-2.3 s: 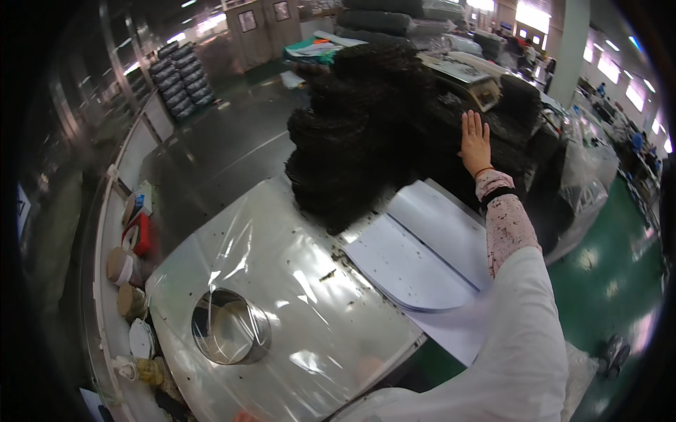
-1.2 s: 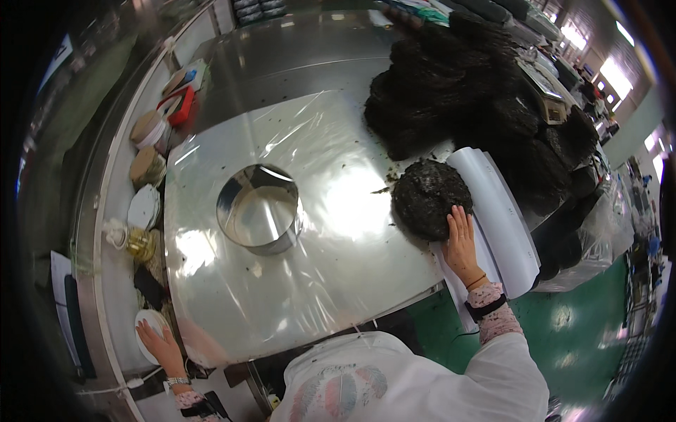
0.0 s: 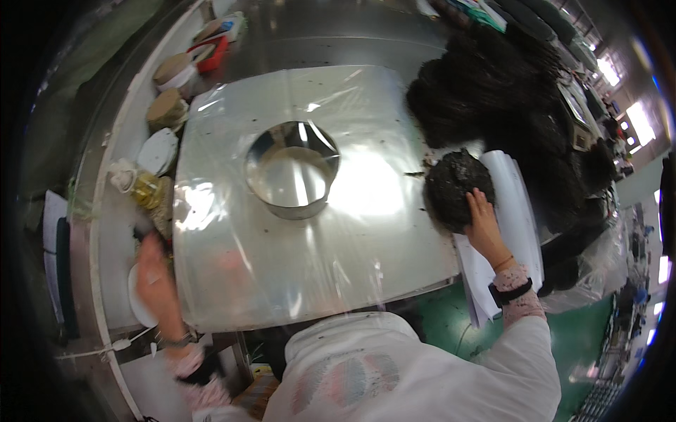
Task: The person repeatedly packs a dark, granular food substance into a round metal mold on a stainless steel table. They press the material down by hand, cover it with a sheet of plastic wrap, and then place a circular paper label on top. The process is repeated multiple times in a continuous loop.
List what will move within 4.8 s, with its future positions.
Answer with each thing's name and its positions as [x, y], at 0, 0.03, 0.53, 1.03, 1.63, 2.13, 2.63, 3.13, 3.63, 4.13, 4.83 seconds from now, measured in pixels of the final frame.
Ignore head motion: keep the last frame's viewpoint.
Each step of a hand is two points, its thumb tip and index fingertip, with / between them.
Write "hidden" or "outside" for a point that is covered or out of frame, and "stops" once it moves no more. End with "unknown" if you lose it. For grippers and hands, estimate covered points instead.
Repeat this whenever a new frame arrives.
round metal ring mold: [293, 170] [293, 170] [293, 170] [293, 170] [293, 170] [293, 170] [293, 170] [293, 170] [293, 170] [326, 225] [330, 222]
dark seaweed cake: [458, 190] [460, 190] [341, 138] [294, 165] [300, 173] [325, 228] [316, 213] [317, 210] [319, 225] [324, 228] [327, 229]
white paper disc: [146, 276] [173, 253] [279, 161] hidden hidden hidden hidden hidden hidden hidden hidden
clear plastic wrap sheet: [296, 195] [296, 195] [296, 195] [296, 195] [296, 195] [296, 195] [318, 218] [320, 216] [319, 229] [324, 228] [327, 225]
left hand: [159, 253]/[155, 240] [179, 237]/[175, 220] [294, 199]/[294, 189] [291, 201]/[256, 145] [295, 214]/[272, 175] [342, 269]/[317, 214] [339, 318]/[338, 293] [248, 315]/[234, 286] [350, 347]/[349, 341] [288, 179]/[294, 190] [189, 147]/[184, 148]
right hand: [471, 226]/[472, 194] [473, 225]/[474, 194] [395, 173]/[369, 139] [327, 186]/[312, 125] [321, 195]/[319, 168] [345, 237]/[342, 218] [346, 230]/[334, 196] [346, 232]/[333, 196] [348, 244]/[332, 209] [318, 248]/[301, 206] [321, 249]/[301, 206]

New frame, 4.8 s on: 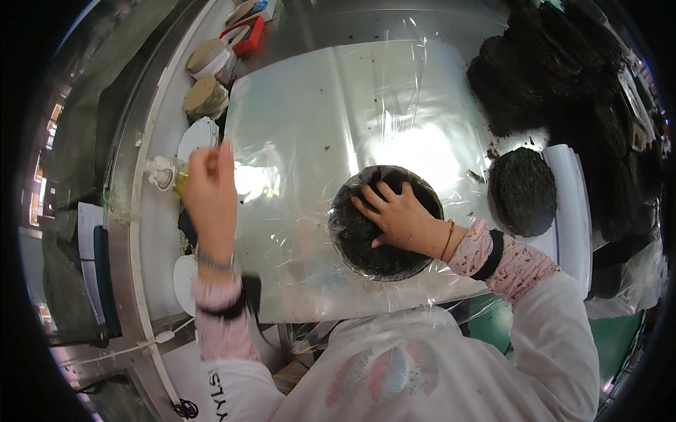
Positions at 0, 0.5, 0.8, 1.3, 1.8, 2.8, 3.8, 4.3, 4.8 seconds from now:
dark seaweed cake: [522, 191] [522, 191] [522, 191] [522, 191] [522, 191] [393, 219] [386, 221] [387, 221] hidden
dark seaweed cake: hidden hidden hidden hidden hidden [522, 201] [522, 201] [529, 182] [386, 217]
left hand: [227, 148]/[221, 147] [259, 226]/[253, 208] [370, 142]/[375, 104] [323, 133]/[320, 129] [414, 246]/[419, 210] [385, 266]/[357, 207] [409, 248]/[392, 185] [335, 184]/[312, 156] [348, 219]/[314, 190]
right hand: [376, 243]/[356, 199] [374, 243]/[354, 201] [377, 242]/[360, 198] [375, 245]/[357, 201] [395, 150]/[395, 158] [415, 289]/[394, 256] [418, 249]/[405, 201] [532, 213]/[541, 186] [430, 190]/[434, 164]

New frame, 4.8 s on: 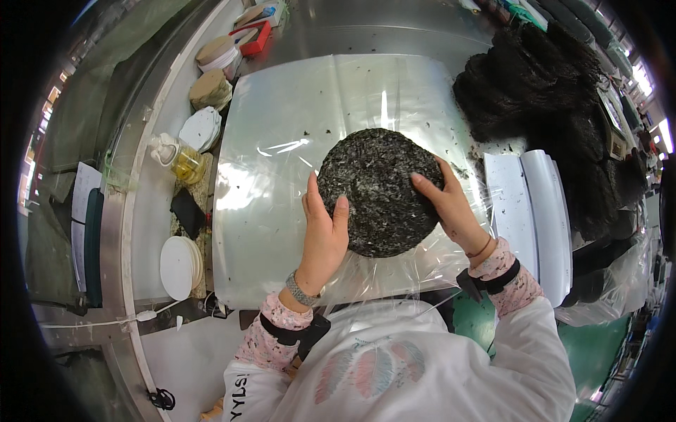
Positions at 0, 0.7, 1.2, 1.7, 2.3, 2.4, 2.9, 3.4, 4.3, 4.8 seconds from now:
dark seaweed cake: [379, 192] [370, 198] [375, 200] [382, 203] [376, 204] [375, 203] [376, 204] [377, 204] [373, 196] [379, 207]
left hand: [343, 197]/[312, 172] [368, 229]/[374, 217] [350, 217]/[358, 201] [386, 181]/[364, 143] [324, 171]/[304, 142] [268, 178]/[265, 176] [251, 152]/[280, 172] [259, 180]/[256, 160] [274, 268]/[250, 234] [347, 313]/[349, 302]
right hand: [417, 176]/[419, 158] [358, 234]/[344, 186] [358, 243]/[346, 197] [360, 242]/[352, 217] [356, 240]/[344, 203] [355, 237]/[343, 195] unknown

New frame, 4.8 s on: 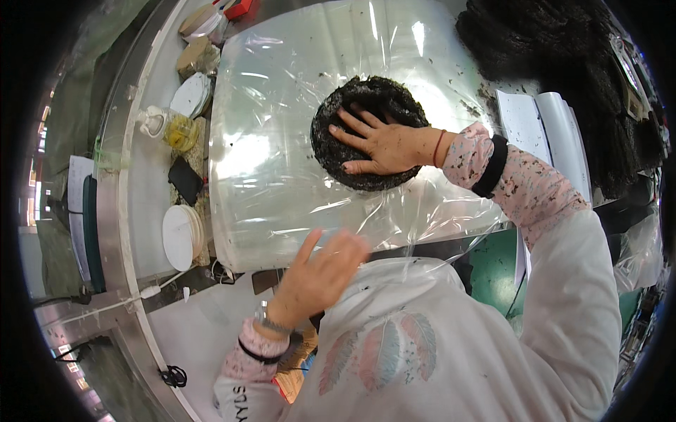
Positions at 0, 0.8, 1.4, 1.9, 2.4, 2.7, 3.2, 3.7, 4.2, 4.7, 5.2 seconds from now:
dark seaweed cake: [380, 145] [393, 164] [389, 164] [395, 170] [388, 176] [395, 176] [389, 168] stops
clear plastic wrap sheet: [368, 153] [409, 165] [392, 154] [411, 153] [389, 162] [403, 181] [393, 173] [390, 168] stops
white label backing sheets: [544, 148] [544, 148] [544, 148] [544, 148] [544, 148] [544, 148] [544, 148] [544, 148] [544, 148] [545, 178] [550, 180]
left hand: [349, 266]/[350, 253] [384, 184]/[376, 161] [382, 205]/[376, 175] [430, 193]/[411, 149] [344, 170]/[350, 156] [384, 142]/[404, 134] [395, 167]/[408, 143] [392, 183]/[394, 173] [409, 201]/[405, 151] [393, 204]/[402, 162] [392, 202]/[398, 161]

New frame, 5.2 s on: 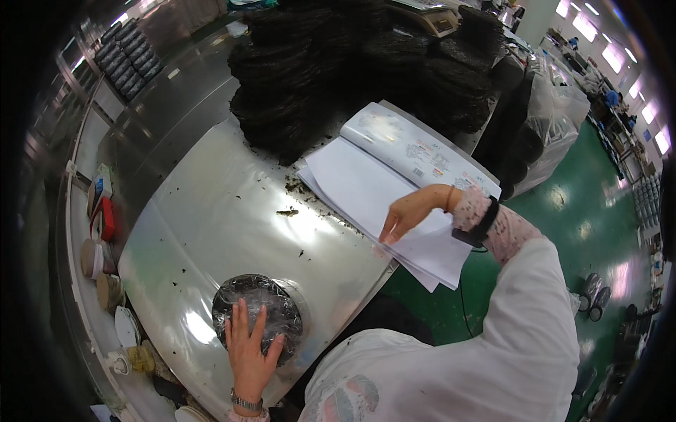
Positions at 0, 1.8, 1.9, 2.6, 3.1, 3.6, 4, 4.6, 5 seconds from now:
round metal ring mold: [260, 320] [260, 320] [260, 320] [260, 320] [267, 317] [273, 323] [286, 331] [246, 388] [234, 299]
dark seaweed cake: [258, 319] [258, 319] [258, 319] [258, 319] [258, 319] [269, 328] [252, 327] [261, 369] [96, 140]
clear plastic wrap sheet: [258, 319] [258, 319] [258, 319] [258, 319] [258, 319] [269, 328] [252, 327] [261, 369] [96, 140]
round printed label: hidden [202, 346] [196, 349] [199, 350] [207, 358] [231, 360] [227, 354] [243, 381] [91, 135]
left hand: [281, 339]/[262, 310] [289, 338]/[269, 308] [285, 337]/[261, 306] [211, 347]/[214, 331] [212, 313]/[223, 302] [241, 319]/[226, 303] [286, 343]/[267, 325] [210, 393]/[208, 389] [240, 360]/[231, 355]
right hand: [384, 204]/[386, 203] [311, 345]/[278, 318] [272, 348]/[243, 308] [268, 359]/[232, 321] [275, 362]/[245, 338] [282, 353]/[259, 333] [283, 329]/[251, 309] [284, 328]/[269, 309] [168, 205]/[164, 194]

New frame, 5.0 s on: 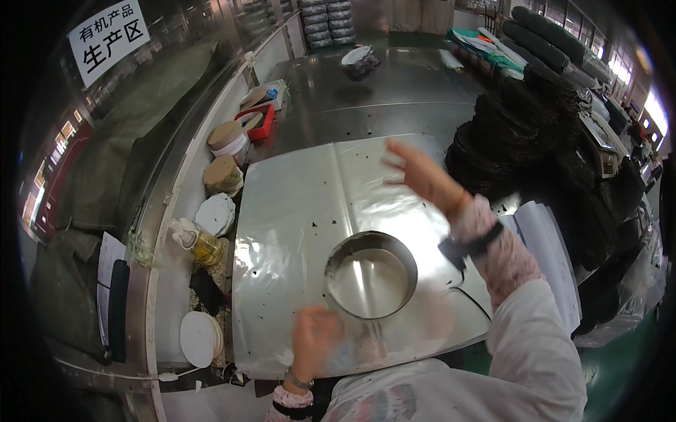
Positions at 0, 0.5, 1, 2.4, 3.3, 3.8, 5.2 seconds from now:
round metal ring mold: [371, 275] [404, 278] [393, 343] [357, 245] [357, 245] [357, 245] hidden
clear plastic wrap sheet: hidden [348, 259] [354, 274] [370, 263] [358, 263] stops
dark seaweed cake: hidden hidden hidden [599, 230] [499, 257] [499, 257] [364, 240]
left hand: [328, 324]/[321, 314] [355, 350]/[347, 340] [356, 351]/[345, 345] [330, 364]/[319, 336] [207, 332]/[190, 322] [198, 338]/[194, 341] [366, 267]/[334, 216]
right hand: [393, 168]/[382, 155] [422, 318]/[428, 312] [429, 383]/[436, 376] [582, 230]/[600, 214] [491, 294]/[506, 264] [502, 289]/[507, 252] [388, 261]/[376, 215]

